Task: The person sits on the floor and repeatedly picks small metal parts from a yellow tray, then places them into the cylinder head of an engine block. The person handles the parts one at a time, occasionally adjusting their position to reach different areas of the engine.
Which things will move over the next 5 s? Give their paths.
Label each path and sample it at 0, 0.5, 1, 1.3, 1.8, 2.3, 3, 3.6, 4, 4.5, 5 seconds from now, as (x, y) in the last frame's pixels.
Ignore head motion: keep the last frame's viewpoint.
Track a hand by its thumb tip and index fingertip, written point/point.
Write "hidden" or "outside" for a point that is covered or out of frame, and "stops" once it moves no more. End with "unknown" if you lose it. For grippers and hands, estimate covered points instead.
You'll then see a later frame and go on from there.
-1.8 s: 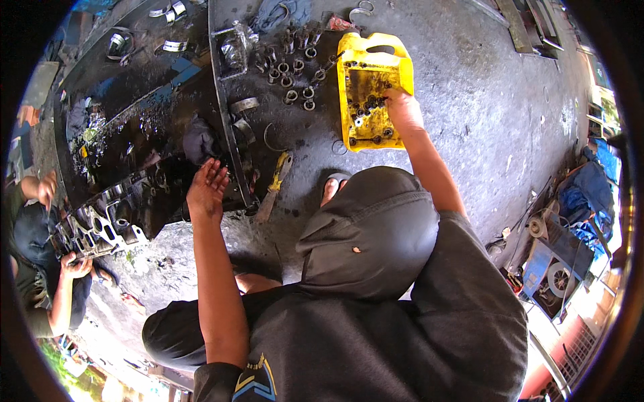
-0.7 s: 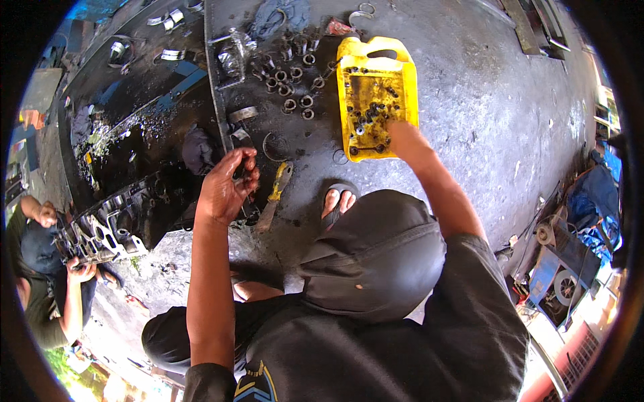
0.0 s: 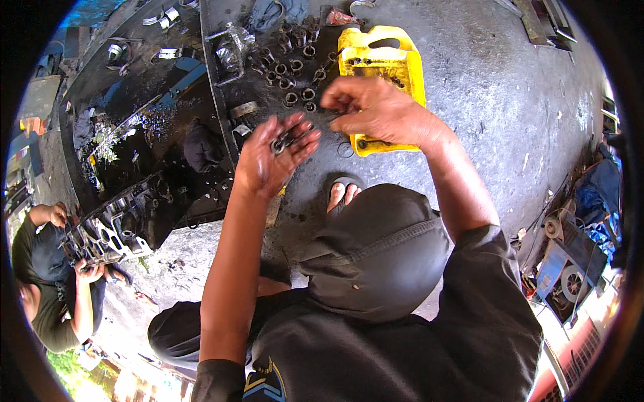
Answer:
bunch of small dark metal rings: (281, 144) (258, 160) (277, 168) (283, 168) (285, 171) (302, 144) (275, 168) (251, 175) (247, 176) (261, 175) (273, 173)
left hand: (278, 119)/(296, 120) (249, 138)/(260, 144) (267, 153)/(280, 154) (274, 152)/(289, 151) (276, 155)/(291, 153) (286, 128)/(301, 133) (260, 151)/(272, 155) (239, 159)/(250, 160) (235, 161)/(246, 162) unknown
right hand: (351, 119)/(346, 104) (387, 132)/(389, 128) (370, 121)/(370, 117) (382, 122)/(381, 118) (374, 131)/(377, 125) (377, 96)/(378, 92) (389, 100)/(384, 93) (380, 113)/(380, 105) (379, 111)/(380, 102) (370, 116)/(375, 105) (368, 108)/(376, 102)

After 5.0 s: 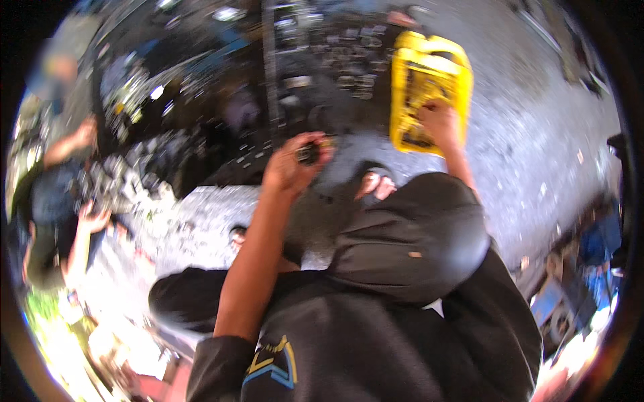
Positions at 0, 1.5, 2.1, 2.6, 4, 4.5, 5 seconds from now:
bunch of small dark metal rings: (308, 153) (259, 145) (270, 147) (264, 150) (252, 139) (259, 140) (269, 141)
dark grey oily rag: (241, 109) (235, 149) (234, 112) (240, 130) (242, 124) (223, 135) (220, 124)
left hand: (306, 134)/(318, 136) (241, 131)/(252, 116) (261, 136)/(268, 127) (250, 138)/(257, 128) (231, 137)/(240, 128) (240, 127)/(244, 113) (250, 125)/(258, 113)
right hand: (415, 109)/(422, 105) (227, 140)/(242, 125) (244, 114)/(246, 104) (245, 129)/(254, 115) (251, 118)/(257, 99) (235, 128)/(240, 119) (238, 121)/(243, 104)

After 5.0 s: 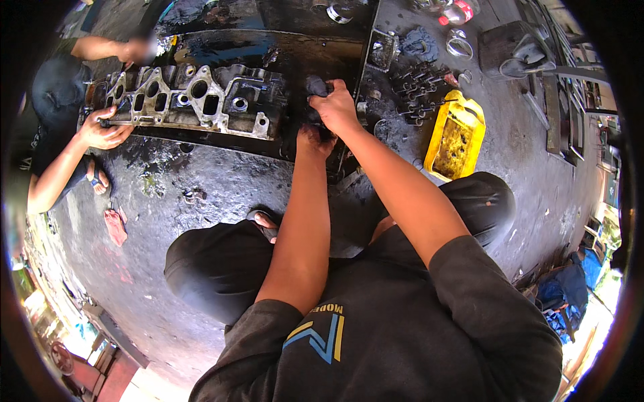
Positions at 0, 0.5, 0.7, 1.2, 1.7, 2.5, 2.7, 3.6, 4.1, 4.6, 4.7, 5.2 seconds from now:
bunch of small dark metal rings: (322, 134) (315, 131) (318, 122) (325, 110) (328, 117) (329, 118) (331, 117) (328, 119) (331, 120) (349, 102) (351, 101) (345, 109)
dark grey oily rag: (317, 94) (327, 86) stops
left hand: (311, 113)/(321, 106) (310, 110)/(317, 112) (311, 100)/(321, 97) (322, 91)/(334, 95) (322, 91)/(332, 104) (328, 101)/(333, 103) (329, 98)/(335, 98) (326, 106)/(335, 104) (329, 104)/(336, 104) (349, 82)/(353, 82) (352, 79)/(358, 79) (345, 94)/(354, 93)
right hand: (315, 103)/(322, 91) (310, 107)/(314, 96) (326, 113)/(330, 108) (375, 50)/(376, 47) (427, 76)/(428, 75) (420, 80)/(419, 79) (423, 68)/(425, 69) (425, 75)/(425, 71) (415, 80)/(413, 76) (360, 80)/(364, 77) (360, 79)/(365, 76) (423, 88)/(423, 86)

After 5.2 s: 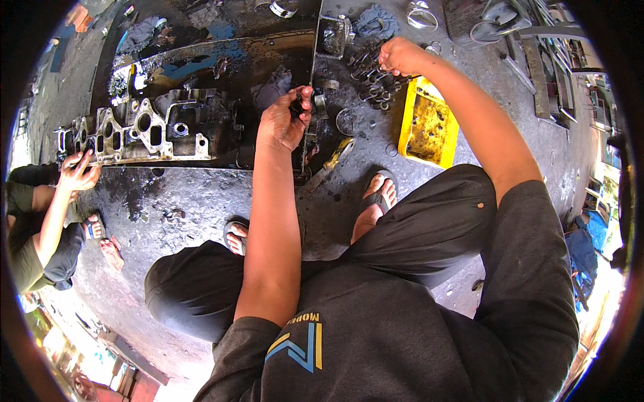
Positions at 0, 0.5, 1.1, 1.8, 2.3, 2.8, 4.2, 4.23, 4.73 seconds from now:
right hand: (384, 68)/(383, 66) (384, 69)/(382, 66) (376, 58)/(378, 58) (389, 56)/(400, 55) (393, 70)/(400, 60) (394, 68)/(399, 56) (414, 59)/(417, 54) (413, 59)/(417, 55) (406, 61)/(411, 54)

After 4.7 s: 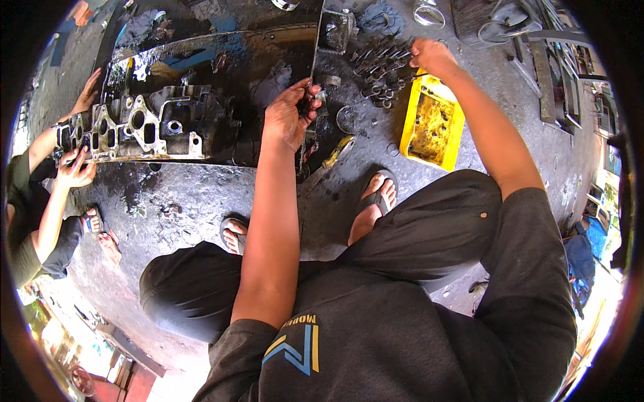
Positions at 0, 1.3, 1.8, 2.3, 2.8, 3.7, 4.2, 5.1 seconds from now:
bunch of small dark metal rings: (304, 104) (308, 112) (317, 100) (325, 101) (305, 110) (327, 103) (304, 107) hidden
left hand: (298, 88)/(310, 82) (304, 96)/(313, 91) (300, 79)/(326, 84) (324, 88)/(334, 78) (303, 103)/(308, 89) (327, 95)/(337, 73) (298, 92)/(309, 89) (295, 60)/(339, 63)
right hand: (410, 58)/(416, 51) (393, 84)/(392, 84) (371, 69)/(371, 65) (375, 59)/(380, 58) (400, 97)/(400, 97) (340, 92)/(335, 83) (404, 84)/(405, 85) (339, 85)/(336, 79)

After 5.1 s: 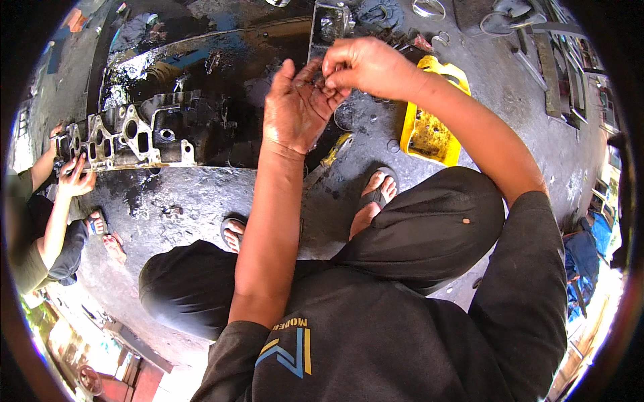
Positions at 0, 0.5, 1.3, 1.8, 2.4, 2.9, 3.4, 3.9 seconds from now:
left hand: (285, 59)/(332, 60) (276, 82)/(298, 84) (271, 104)/(289, 107) (275, 119)/(287, 125) (254, 142)/(257, 140) (243, 134)/(253, 133) (239, 133)/(250, 130) (237, 129)/(251, 128)
right hand: (332, 83)/(330, 76) (416, 73)/(415, 73) (480, 93)/(480, 90) (440, 133)/(440, 134) (373, 76)/(371, 66) (272, 137)/(271, 122) (256, 139)/(256, 133) (248, 100)/(246, 97)

